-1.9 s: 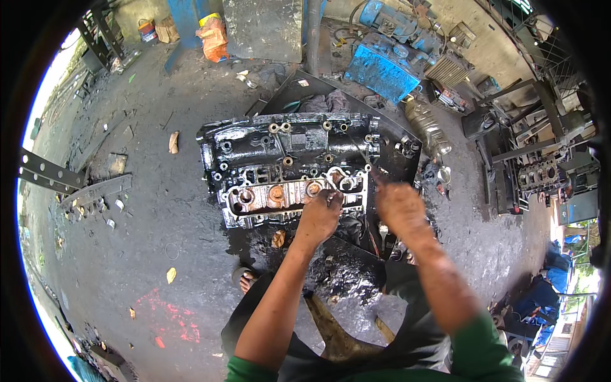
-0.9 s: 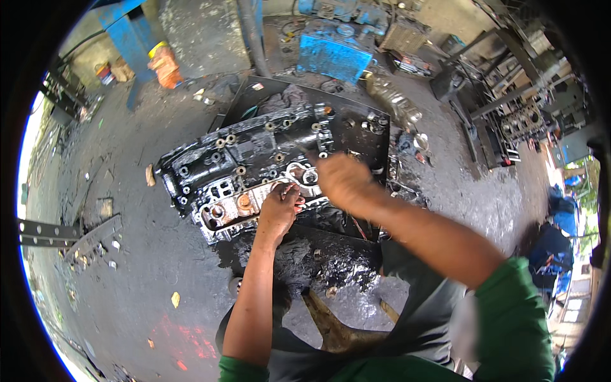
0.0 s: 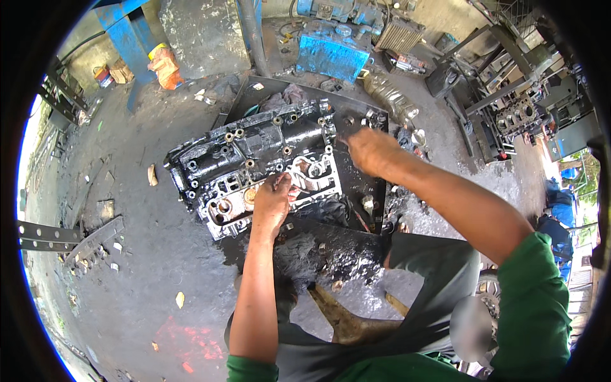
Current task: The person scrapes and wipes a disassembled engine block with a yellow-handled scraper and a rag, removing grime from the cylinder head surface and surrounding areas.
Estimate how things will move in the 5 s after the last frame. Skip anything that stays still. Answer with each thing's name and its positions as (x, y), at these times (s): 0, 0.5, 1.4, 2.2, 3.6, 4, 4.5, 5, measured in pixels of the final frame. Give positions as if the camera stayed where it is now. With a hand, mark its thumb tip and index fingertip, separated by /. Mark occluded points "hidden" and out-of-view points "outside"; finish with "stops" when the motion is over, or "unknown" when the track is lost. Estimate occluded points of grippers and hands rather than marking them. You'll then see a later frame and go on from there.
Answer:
yellow-handled screwdriver: (339, 139) (319, 170) (323, 143) (303, 196) (376, 237) (307, 236) stops
yellow-handled brush: (368, 207) (368, 207) (368, 207) (368, 207) (368, 207) (370, 208) (370, 217) (326, 214)
thin red-handled tool: (360, 219) (360, 219) (360, 219) (360, 219) (360, 219) (360, 219) (360, 219) (318, 213)
left hand: (288, 173)/(287, 175) (288, 180)/(284, 179) (287, 176)/(285, 177) (311, 197)/(302, 203) (322, 213)/(313, 211) (318, 249)/(307, 241) (327, 243)/(317, 235) (324, 245)/(312, 238)
right hand: (359, 155)/(356, 156) (326, 185)/(317, 162) (342, 163)/(339, 150) (310, 209)/(308, 196) (372, 248)/(378, 237) (360, 220)/(366, 216) (366, 226)/(369, 227) (322, 219)/(322, 215)

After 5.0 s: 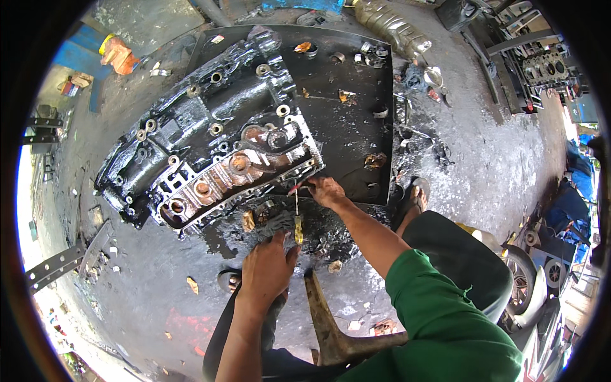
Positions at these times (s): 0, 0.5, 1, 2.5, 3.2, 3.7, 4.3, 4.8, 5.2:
yellow-handled brush: (313, 184) (348, 192) (336, 180) (221, 107) (270, 136) (271, 147) (256, 150) (250, 143) (274, 132)
thin red-handled tool: (301, 185) (320, 170) stops
left hand: (295, 249)/(281, 237) (298, 243)/(284, 232) (301, 241)/(287, 229) (290, 242)/(273, 227) (282, 242)/(268, 226) (307, 240)/(291, 226) (285, 240)/(272, 228) (294, 246)/(278, 232) (296, 243)/(283, 229)
right hand: (311, 188)/(312, 182) (343, 185)/(342, 188) (331, 181)/(338, 178) (237, 111)/(236, 106) (291, 129)/(266, 127) (283, 130)/(264, 134) (283, 136)/(267, 139) (276, 129)/(261, 136) (292, 133)/(272, 132)

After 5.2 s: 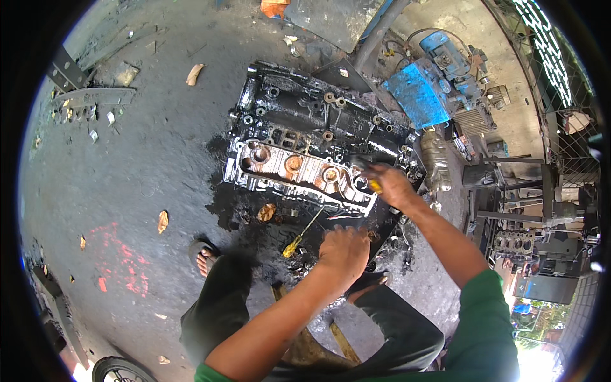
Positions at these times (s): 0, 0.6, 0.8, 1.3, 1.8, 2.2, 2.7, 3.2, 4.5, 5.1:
yellow-handled brush: (369, 178) (335, 172) (331, 172) (332, 166) (319, 171) (352, 167) (342, 172) (360, 170) (344, 108) (340, 118)
left hand: (360, 248)/(354, 235) (352, 249)/(350, 241) (348, 250)/(346, 243) (339, 249)/(337, 238) (339, 244)/(337, 235) (339, 244)/(338, 233) (346, 251)/(337, 240) (345, 240)/(335, 227) (346, 242)/(334, 228) (352, 241)/(342, 226)
right hand: (370, 186)/(359, 174) (338, 173)/(322, 164) (331, 177)/(322, 163) (329, 166)/(324, 158) (330, 169)/(320, 167) (349, 171)/(346, 161) (335, 173)/(329, 164) (353, 170)/(351, 165) (334, 114)/(339, 113) (332, 122)/(333, 111)

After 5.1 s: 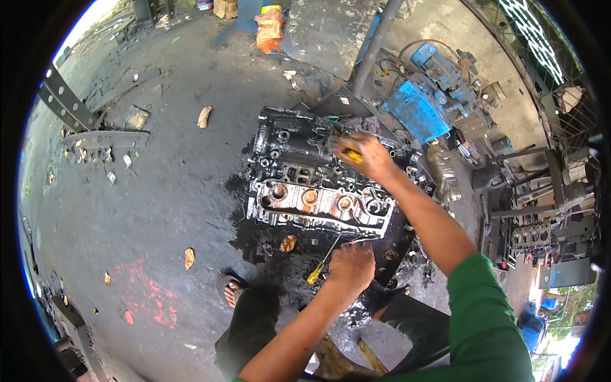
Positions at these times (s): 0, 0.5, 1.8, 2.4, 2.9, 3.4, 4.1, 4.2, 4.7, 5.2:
yellow-handled brush: (347, 151) (376, 126) (399, 186) (415, 228) (353, 258) (411, 241) (381, 163) (381, 163) (409, 132) (405, 142)
left hand: (370, 262)/(360, 250) (367, 259)/(356, 248) (368, 261)/(358, 247) (361, 269)/(352, 256) (363, 278)/(355, 266) (374, 271)/(366, 258) (369, 265)/(361, 254) (371, 267)/(362, 255) (372, 263)/(364, 251) (376, 267)/(368, 253)
right hand: (340, 156)/(340, 146) (366, 137)/(368, 132) (392, 185)/(393, 178) (410, 225)/(413, 219) (353, 256)/(355, 257) (404, 240)/(405, 233) (399, 150)/(397, 145) (388, 153)/(386, 144) (402, 135)/(401, 125) (392, 146)/(390, 135)

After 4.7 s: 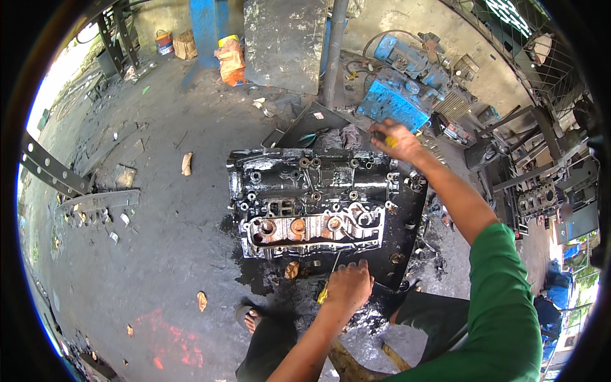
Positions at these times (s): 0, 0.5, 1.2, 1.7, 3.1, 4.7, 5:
yellow-handled brush: (382, 138) (380, 149) (325, 144) (297, 132) (284, 170) (327, 129) (380, 171)
left hand: (370, 278)/(360, 268) (375, 280)/(365, 269) (369, 279)/(358, 271) (367, 274)/(356, 267) (372, 270)/(367, 262) (380, 277)/(376, 268) (380, 286)/(374, 277)
right hand: (376, 142)/(373, 132) (368, 156)/(363, 145) (322, 153)/(317, 143) (294, 147)/(294, 138) (275, 170)/(260, 166) (328, 150)/(323, 142) (371, 179)/(368, 170)

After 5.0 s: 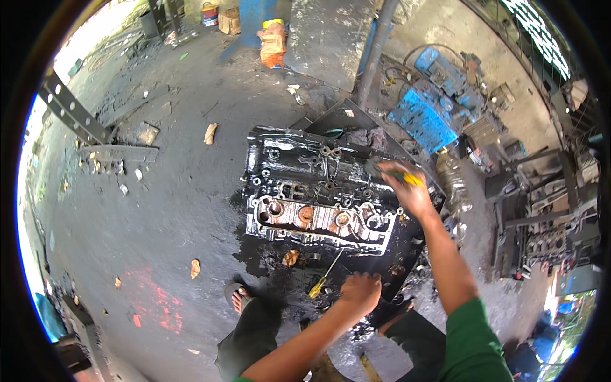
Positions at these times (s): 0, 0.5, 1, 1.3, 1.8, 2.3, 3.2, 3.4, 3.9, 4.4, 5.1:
yellow-handled brush: (398, 175) (379, 273) (427, 216) (264, 124) (284, 118) (301, 121) (277, 169) (281, 161) (306, 173) (312, 163) (302, 146)
left hand: (374, 291)/(370, 281) (362, 293)/(359, 287) (359, 289)/(358, 281) (348, 274)/(345, 269) (353, 270)/(344, 260) (356, 270)/(349, 260) (354, 283)/(354, 278) (355, 284)/(355, 277) (354, 281)/(352, 273) (352, 279)/(351, 272) (353, 276)/(353, 268)
right hand: (388, 181)/(387, 171) (375, 274)/(378, 272) (402, 211)/(408, 202) (258, 134)/(253, 122) (274, 129)/(269, 119) (287, 132)/(281, 121) (264, 172)/(262, 163) (266, 164)/(261, 156) (296, 180)/(295, 169) (295, 162)/(296, 152) (306, 153)/(296, 145)

